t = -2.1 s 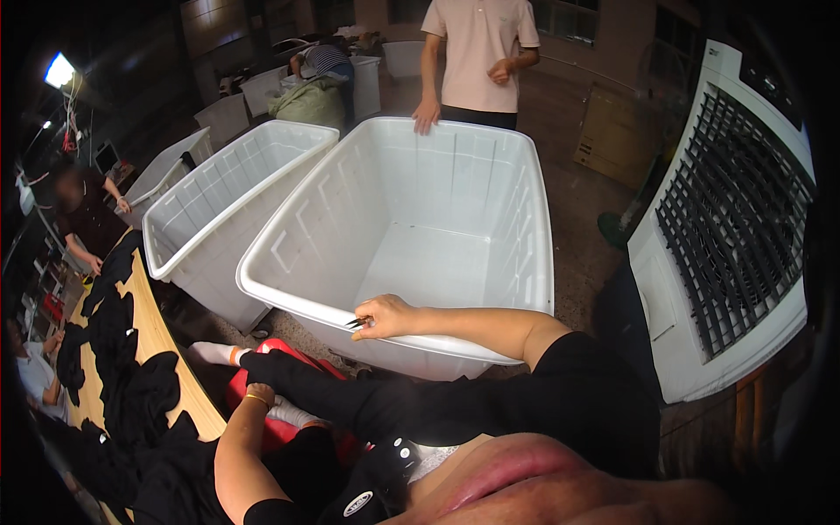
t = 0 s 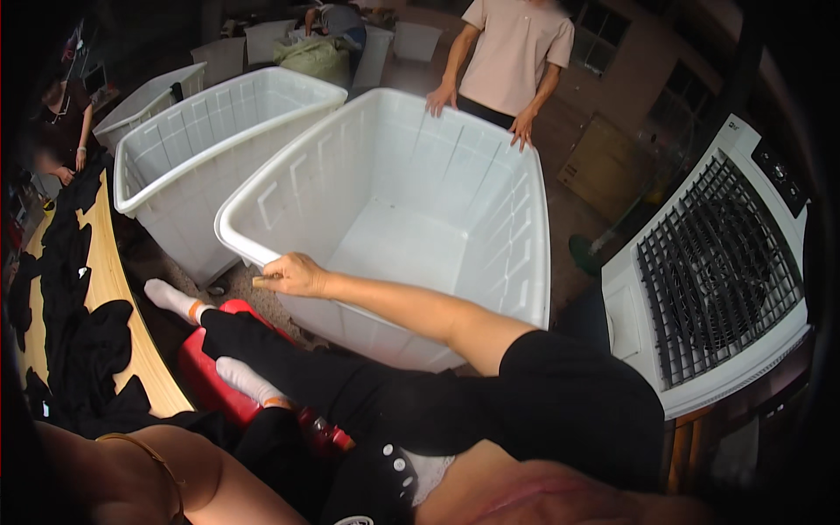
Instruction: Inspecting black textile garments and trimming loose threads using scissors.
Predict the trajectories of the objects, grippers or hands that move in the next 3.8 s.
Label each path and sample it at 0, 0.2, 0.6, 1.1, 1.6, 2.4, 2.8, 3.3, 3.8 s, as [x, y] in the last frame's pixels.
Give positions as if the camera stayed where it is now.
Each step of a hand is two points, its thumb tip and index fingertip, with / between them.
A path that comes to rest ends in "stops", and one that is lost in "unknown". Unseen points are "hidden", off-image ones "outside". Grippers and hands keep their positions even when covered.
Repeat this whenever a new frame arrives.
small thread snips: [270, 277] [268, 279] [270, 274] [266, 268] [276, 254] [292, 233] [303, 225] [288, 242] [279, 248]
right hand: [256, 287]/[279, 284] [256, 286]/[277, 285] [257, 282]/[279, 282] [257, 271]/[270, 277] [270, 254]/[284, 267] [277, 241]/[290, 259] [290, 234]/[299, 252] [272, 252]/[280, 267] [265, 256]/[278, 274]

